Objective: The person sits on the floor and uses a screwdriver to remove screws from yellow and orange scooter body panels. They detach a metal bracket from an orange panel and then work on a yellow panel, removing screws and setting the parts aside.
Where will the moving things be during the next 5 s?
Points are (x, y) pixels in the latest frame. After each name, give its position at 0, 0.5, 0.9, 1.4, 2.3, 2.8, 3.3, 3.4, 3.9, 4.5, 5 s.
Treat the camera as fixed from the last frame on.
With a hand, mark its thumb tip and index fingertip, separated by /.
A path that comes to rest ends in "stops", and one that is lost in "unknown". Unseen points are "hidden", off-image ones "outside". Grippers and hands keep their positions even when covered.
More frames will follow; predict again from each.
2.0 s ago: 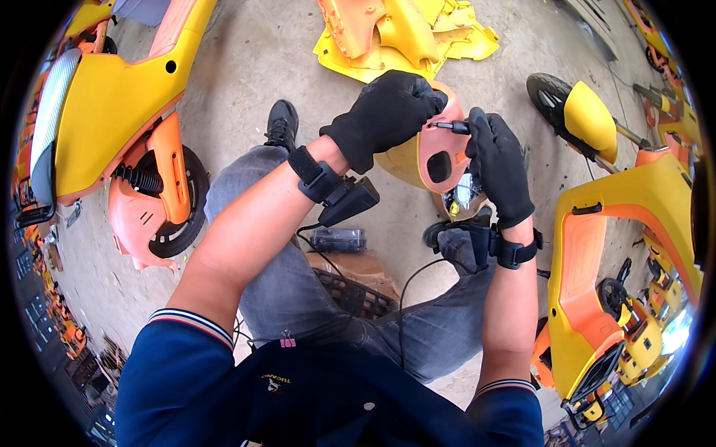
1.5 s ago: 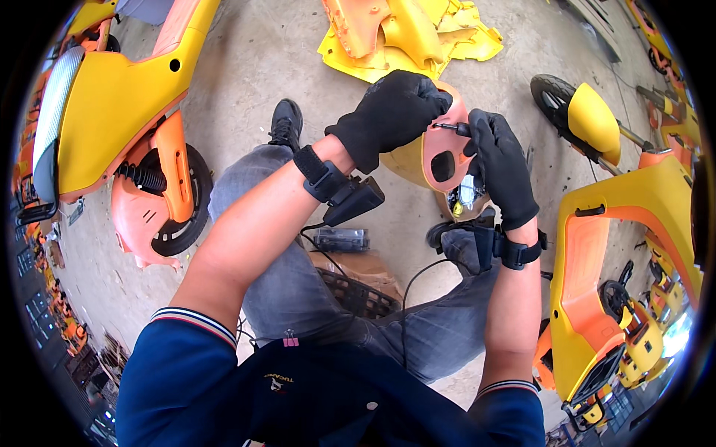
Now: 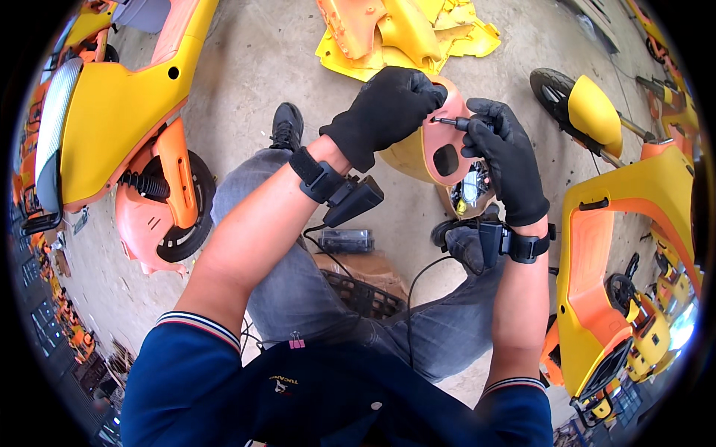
yellow and pink scooter body panel: (433, 142) (432, 143) (432, 143) (433, 140) (436, 128) (434, 122) (432, 120) (433, 119) (434, 120) (436, 111) (431, 60)
black-handled screwdriver: (460, 124) (462, 126) (459, 128) (468, 118) (471, 115) (490, 119) (499, 120) (489, 120) (498, 142) (498, 158) (532, 171)
left hand: (439, 97)/(429, 107) (440, 100)/(429, 110) (440, 98)/(427, 111) (441, 96)/(428, 107) (437, 89)/(430, 102) (433, 89)/(426, 98) (432, 86)/(426, 93) (431, 84)/(426, 93) (430, 72)/(421, 88) (401, 31)/(405, 52) (315, 30)/outside
right hand: (476, 120)/(470, 110) (471, 122)/(469, 109) (469, 121)/(465, 115) (480, 126)/(476, 108) (482, 116)/(482, 115) (504, 114)/(497, 110) (517, 114)/(511, 106) (507, 115)/(500, 105) (510, 114)/(502, 112) (510, 120)/(502, 114) (547, 110)/(536, 113)

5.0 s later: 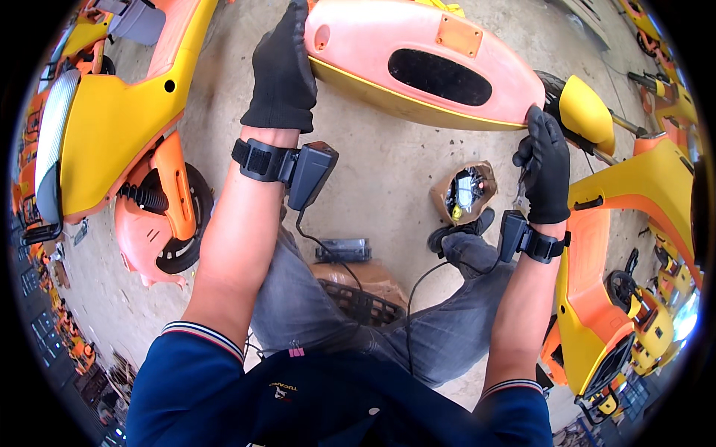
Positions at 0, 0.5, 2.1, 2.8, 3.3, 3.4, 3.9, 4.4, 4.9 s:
yellow and pink scooter body panel: (420, 69) (416, 80) (500, 53) (488, 55) (496, 70) (495, 78) (484, 92) (490, 74) (481, 85)
black-handled screwdriver: (524, 174) (520, 183) (470, 192) (467, 187) (556, 156) (561, 158) (559, 180) hidden hidden
left hand: (307, 44)/(305, 8) (309, 36)/(310, 12) (473, 119)/(475, 62) (457, 90)/(447, 12) (443, 79)/(441, 64) (429, 81)/(435, 73) (413, 72)/(423, 74) (388, 53)/(391, 47) (399, 60)/(411, 36)
right hand: (536, 113)/(526, 116) (526, 120)/(519, 125) (482, 125)/(478, 128) (463, 133)/(438, 149) (587, 120)/(579, 103) (592, 123)/(587, 107) (582, 126)/(569, 123) (584, 126)/(573, 122) (577, 123)/(566, 120)

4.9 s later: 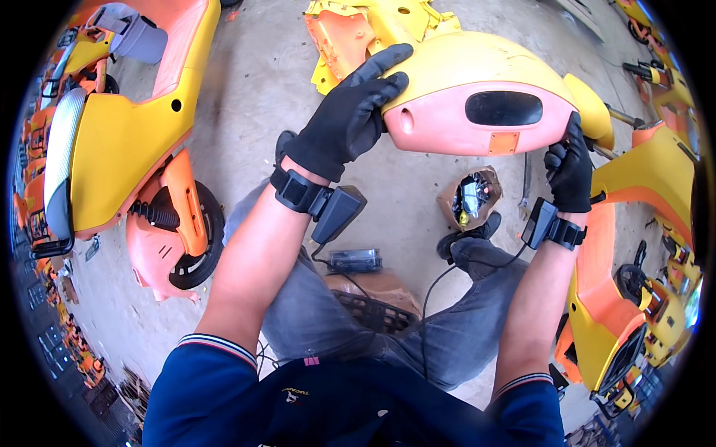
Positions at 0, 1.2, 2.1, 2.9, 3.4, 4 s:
yellow and pink scooter body panel: (479, 94) (418, 97) (433, 82) (443, 75) (449, 74) (454, 74)
black-handled screwdriver: hidden (503, 138) (438, 120) (428, 122) (432, 120) (435, 125)
left hand: (401, 76)/(410, 51) (400, 97)/(407, 78) (406, 117)/(403, 81) (394, 105)/(402, 78) (404, 108)/(400, 64) (393, 77)/(406, 59)
right hand: (573, 122)/(563, 120) (507, 131)/(506, 116) (461, 131)/(452, 118) (441, 132)/(432, 144) (451, 127)/(436, 146) (458, 129)/(431, 147)

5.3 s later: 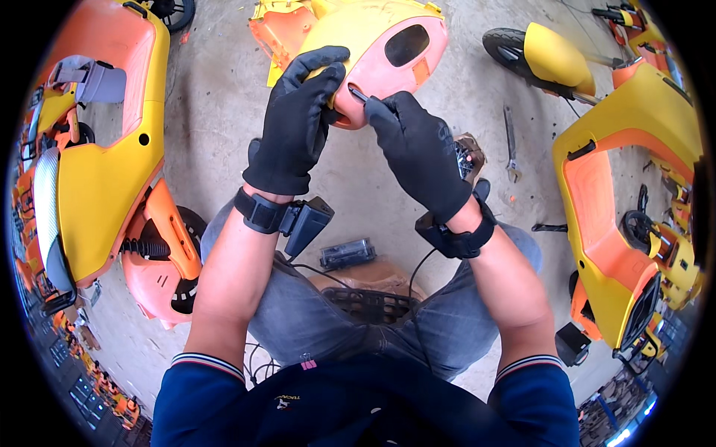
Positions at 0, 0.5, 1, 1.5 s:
black-handled screwdriver: (365, 99) (377, 102) stops
right hand: (377, 103)/(377, 117) (392, 97)/(387, 109) (391, 100)/(385, 105) (388, 98)/(390, 103)

